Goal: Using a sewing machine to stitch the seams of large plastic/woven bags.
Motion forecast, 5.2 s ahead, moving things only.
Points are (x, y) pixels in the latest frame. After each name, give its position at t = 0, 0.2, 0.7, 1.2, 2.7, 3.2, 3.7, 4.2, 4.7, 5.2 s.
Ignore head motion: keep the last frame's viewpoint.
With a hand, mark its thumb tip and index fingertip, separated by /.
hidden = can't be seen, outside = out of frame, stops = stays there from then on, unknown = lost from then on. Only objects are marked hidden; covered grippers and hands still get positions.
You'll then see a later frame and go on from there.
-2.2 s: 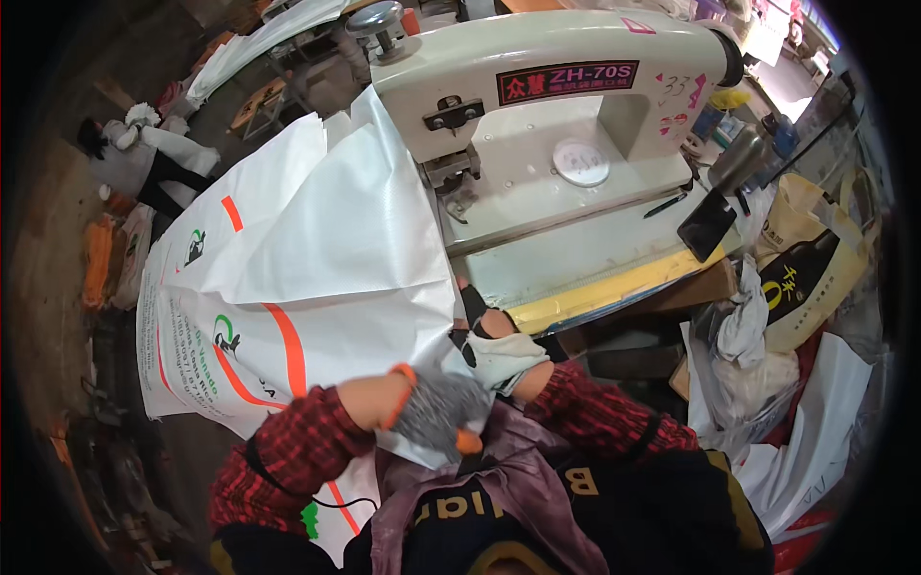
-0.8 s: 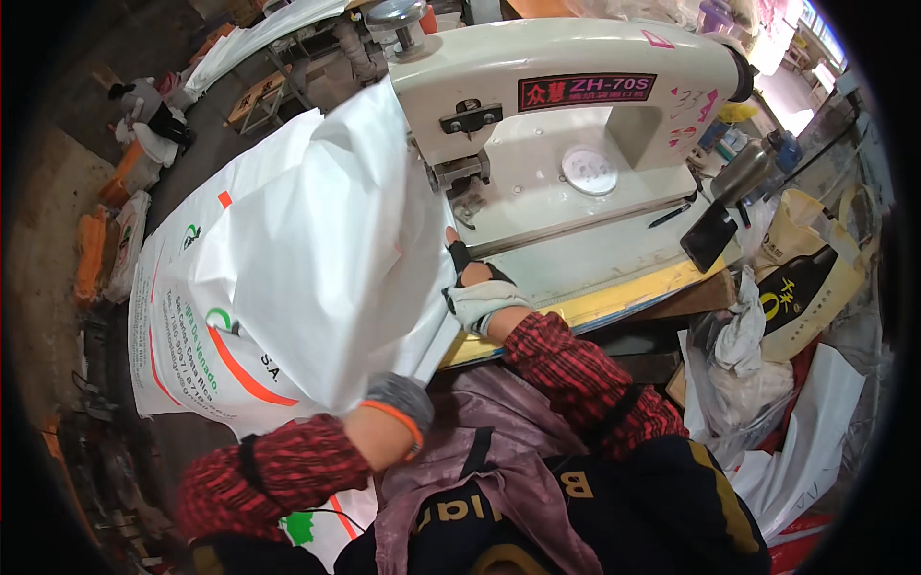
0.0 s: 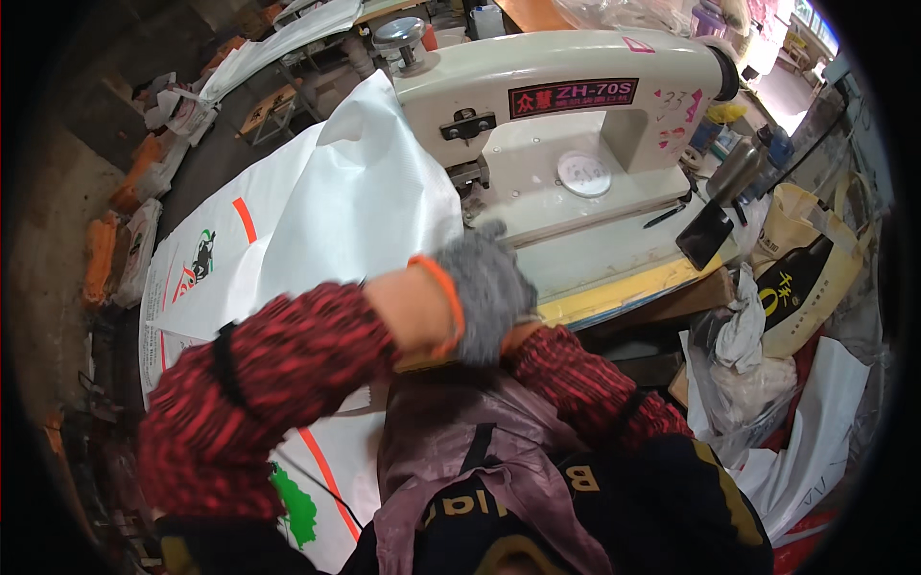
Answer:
white printed woven bag: (360, 230) (348, 195) (352, 294) (346, 237) (183, 375) (180, 510) (236, 528) (295, 492) (325, 475) (325, 475)
white printed woven bag: (223, 252) (223, 252) (223, 252) (223, 252) (223, 252) (223, 252) (223, 252) (223, 252) (223, 252) (202, 304)
left hand: (488, 327)/(486, 309) (439, 242)/(422, 220) (473, 448)/(484, 436) (471, 353)/(466, 345) (286, 416)/(294, 415) outside outside outside (325, 471)/(311, 467) (296, 272)/(293, 276)
right hand: (472, 325)/(477, 310) (469, 292)/(473, 281) (461, 283)/(469, 257) (446, 278)/(474, 277) (308, 13)/outside (340, 150)/(333, 135) (369, 400)/(380, 384) (433, 378)/(434, 373) (414, 389)/(416, 369) (408, 393)/(396, 385)

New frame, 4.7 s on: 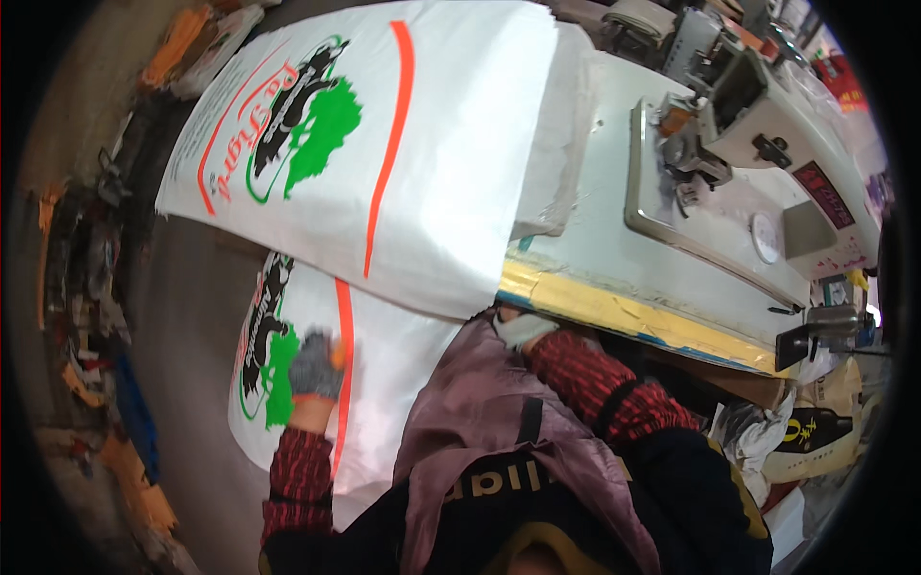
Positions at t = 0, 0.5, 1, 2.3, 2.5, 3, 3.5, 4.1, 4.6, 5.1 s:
white printed woven bag: (353, 144) (340, 124) (417, 182) (523, 255) (528, 249) (532, 160) (566, 200) (562, 155) (533, 177) (496, 162)
left hand: (349, 362)/(334, 349) (447, 123)/(437, 125) (323, 82)/(339, 65) (648, 151)/(623, 137) (624, 158)/(606, 141) (607, 256)/(583, 220) (595, 421)/(619, 389) (560, 258)/(561, 243) (576, 431)/(572, 418) (591, 406)/(597, 393)
right hand: (489, 313)/(498, 293) (517, 330)/(504, 312) (561, 218)/(577, 199) (612, 395)/(616, 387) (630, 380)/(628, 393) (634, 254)/(655, 207) (649, 284)/(665, 238) (639, 220)/(661, 202) (627, 311)/(633, 270) (624, 224)/(625, 228)

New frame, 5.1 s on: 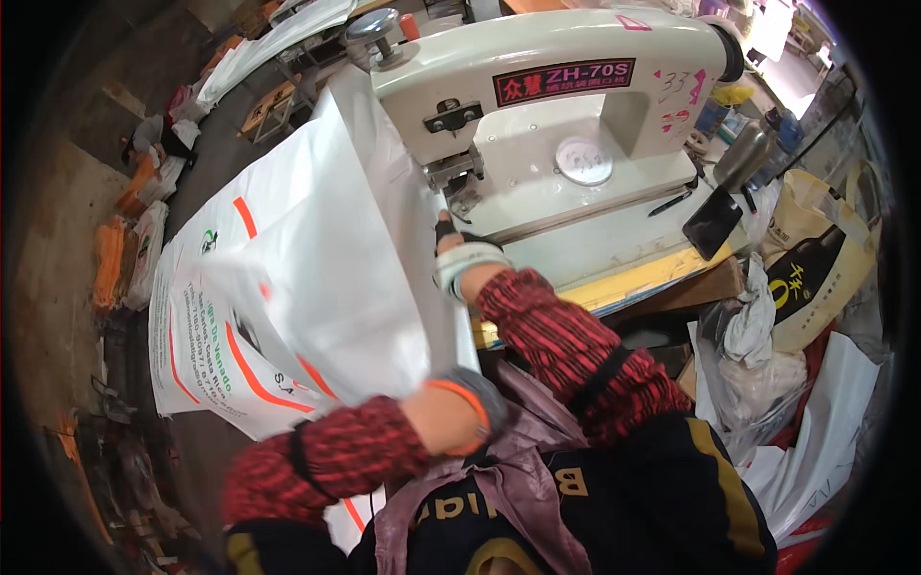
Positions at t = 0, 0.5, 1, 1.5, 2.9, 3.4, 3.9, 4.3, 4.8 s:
white printed woven bag: (324, 280) (352, 269) (351, 257) (293, 193) (141, 455) (246, 506) (306, 485) (321, 457) (362, 499)
left hand: (463, 424)/(470, 411) (478, 440)/(475, 432) (456, 406)/(464, 396) (435, 226)/(437, 221) (189, 505)/(190, 507) (324, 556)/(322, 545) (408, 568)/(407, 572) (405, 548)/(396, 553) (380, 450)/(373, 446)
right hand: (458, 256)/(474, 254) (472, 334)/(481, 329) (469, 320)/(474, 309) (476, 256)/(481, 271) outside (334, 324)/(319, 315) (405, 373)/(413, 360) (446, 354)/(442, 346) (421, 386)/(425, 383)

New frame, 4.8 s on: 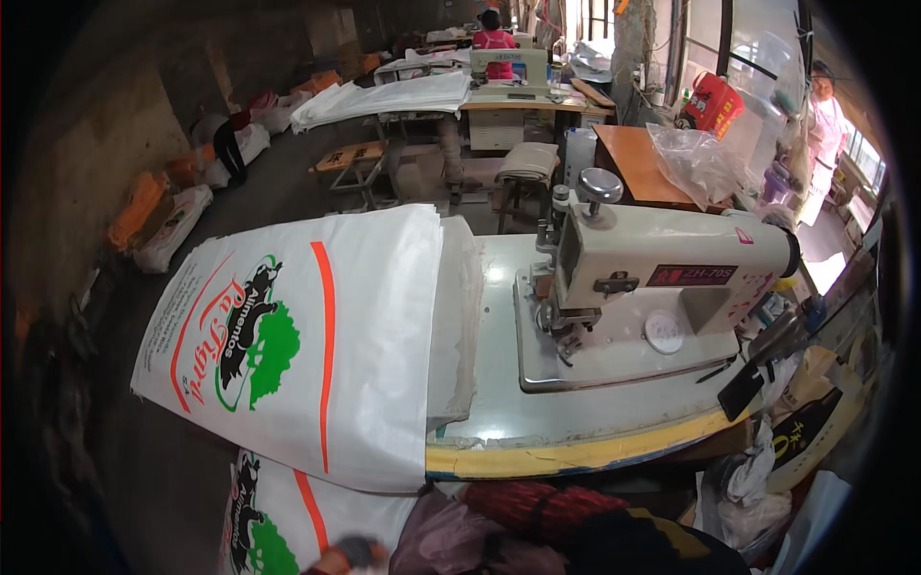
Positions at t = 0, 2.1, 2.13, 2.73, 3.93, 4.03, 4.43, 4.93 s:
white printed woven bag: (295, 338) (419, 426) (416, 426) (402, 370) (391, 369) (391, 375) (398, 376) (425, 359)
left hand: (385, 539)/(373, 532) (498, 303)/(481, 294) (496, 312)/(482, 303) (446, 372)/(423, 374) (504, 558)/(514, 550) (511, 563)/(507, 557) (520, 538)/(525, 533) (518, 468)/(513, 461)
right hand: (434, 488)/(436, 485) (545, 493)/(540, 487) (551, 500)/(546, 493) (529, 423)/(525, 386) (537, 460)/(532, 449) (529, 459)/(530, 436) (525, 427)/(525, 419) (547, 450)/(552, 411)

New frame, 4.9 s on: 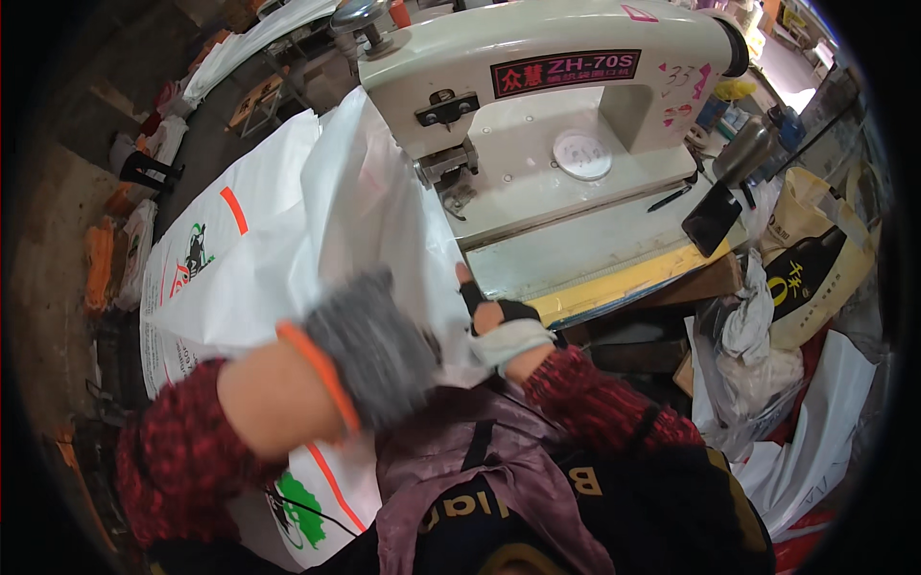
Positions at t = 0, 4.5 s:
white printed woven bag: (338, 266) (248, 548)
left hand: (400, 372)/(400, 363) (307, 384)/(289, 376)
right hand: (472, 329)/(466, 283) (392, 381)/(397, 368)

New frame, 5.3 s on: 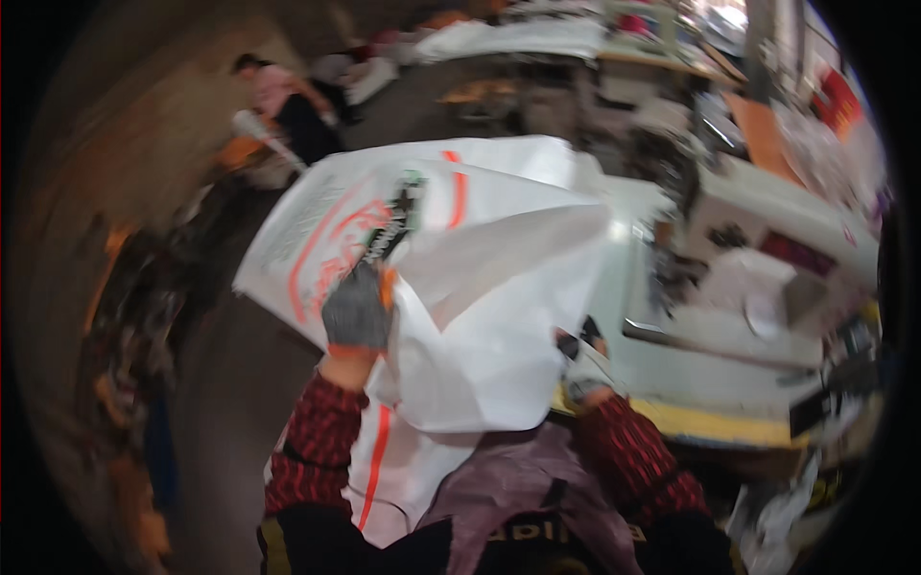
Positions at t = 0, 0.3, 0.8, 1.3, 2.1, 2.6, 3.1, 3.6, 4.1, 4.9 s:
white printed woven bag: (453, 295) (428, 316) (462, 332) (460, 339) (527, 370) (519, 307) (521, 309) (517, 311) (511, 287) (538, 303)
left hand: (399, 277)/(383, 262) (558, 300)/(525, 270) (534, 252)/(508, 225) (409, 163)/(414, 172) (643, 273)/(630, 270) (583, 298)/(537, 288) (509, 436)/(506, 435) (540, 533)/(540, 525) (541, 473)/(547, 464) (557, 514)/(558, 504)
right hand: (564, 332)/(567, 321) (558, 395)/(569, 398) (603, 384)/(622, 349) (622, 381)/(619, 366) (618, 487)/(617, 478) (621, 377)/(638, 335) (610, 424)/(622, 378) (611, 410)/(625, 366) (616, 349)/(627, 332) (624, 359)/(634, 339)

